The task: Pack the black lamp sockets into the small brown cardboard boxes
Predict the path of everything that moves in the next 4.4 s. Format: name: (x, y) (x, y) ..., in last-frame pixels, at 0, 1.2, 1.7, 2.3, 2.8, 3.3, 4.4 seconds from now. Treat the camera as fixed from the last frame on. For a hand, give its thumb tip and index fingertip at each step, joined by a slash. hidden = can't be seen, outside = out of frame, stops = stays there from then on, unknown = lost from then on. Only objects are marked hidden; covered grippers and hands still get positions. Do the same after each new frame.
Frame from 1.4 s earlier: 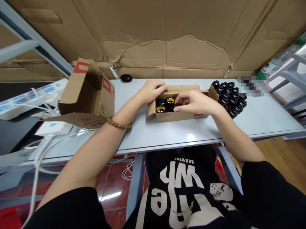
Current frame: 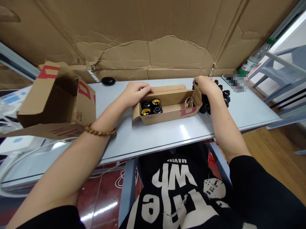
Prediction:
black lamp socket: (197, 83) (167, 87) (165, 92) (165, 93) (166, 91) (167, 91) (169, 90)
right hand: (199, 88)/(193, 87) (162, 92)/(159, 85) (162, 97)/(160, 91) (162, 96)/(159, 91) (163, 97)/(160, 90) (164, 93)/(160, 90) (167, 92)/(163, 90)

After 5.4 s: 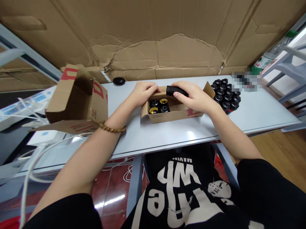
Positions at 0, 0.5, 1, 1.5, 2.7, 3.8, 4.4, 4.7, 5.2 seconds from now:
black lamp socket: (176, 92) (176, 92) (176, 92) (179, 92) (172, 102) stops
right hand: (173, 94)/(170, 92) (174, 97)/(170, 91) (173, 95)/(168, 91) (178, 101)/(178, 89) (174, 106)/(170, 101) (207, 97)/(204, 96) (176, 94)/(174, 85) (173, 92)/(168, 79) (177, 92)/(175, 86)

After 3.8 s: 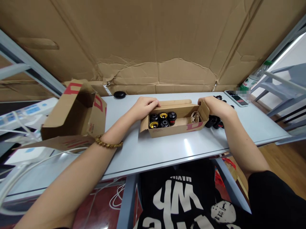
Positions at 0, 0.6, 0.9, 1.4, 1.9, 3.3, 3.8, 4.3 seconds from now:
black lamp socket: hidden (179, 102) (176, 101) (181, 103) (181, 105) (180, 109) stops
right hand: (205, 111)/(202, 111) (177, 109)/(175, 101) (175, 109)/(170, 96) (178, 107)/(175, 102) (178, 109)/(175, 103) (176, 112)/(172, 107) stops

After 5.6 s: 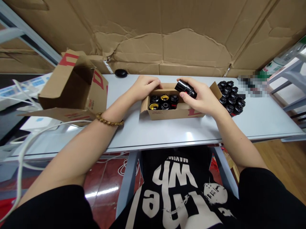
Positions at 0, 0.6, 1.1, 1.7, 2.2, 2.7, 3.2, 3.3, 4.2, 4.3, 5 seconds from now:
black lamp socket: (186, 89) (186, 88) (183, 99) (175, 106) stops
black lamp socket: hidden hidden hidden hidden hidden hidden (208, 65) (212, 64) (186, 87) (186, 86) (189, 84)
right hand: (181, 95)/(174, 82) (180, 92)/(174, 81) (182, 105)/(180, 98) (177, 106)/(176, 106) (217, 80)/(213, 78) (205, 96)/(204, 95) (215, 58)/(203, 67) (203, 72)/(200, 66) (177, 92)/(182, 91) (179, 90)/(184, 90) (179, 90)/(187, 86)

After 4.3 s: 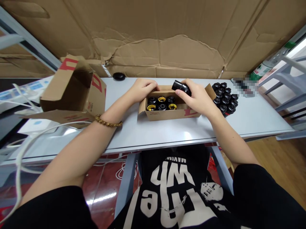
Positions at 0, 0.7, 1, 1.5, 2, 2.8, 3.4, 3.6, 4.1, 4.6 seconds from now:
black lamp socket: (181, 88) (184, 86) (187, 84) (187, 85) (185, 88) (186, 86) (184, 94) (184, 97) (181, 101) (179, 99)
right hand: (174, 92)/(180, 92) (175, 92)/(182, 88) (178, 88)/(185, 87) (179, 91)/(186, 88) (176, 92)/(182, 91) (178, 89)/(181, 88) (182, 100)/(179, 94) (184, 104)/(180, 98) (184, 105)/(179, 102) (212, 74)/(212, 77)

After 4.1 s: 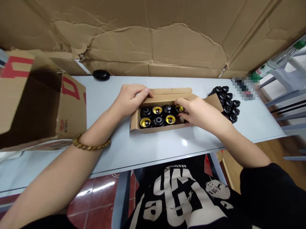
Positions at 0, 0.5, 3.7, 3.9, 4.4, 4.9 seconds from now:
right hand: (183, 113)/(178, 110) (218, 82)/(217, 85) unknown

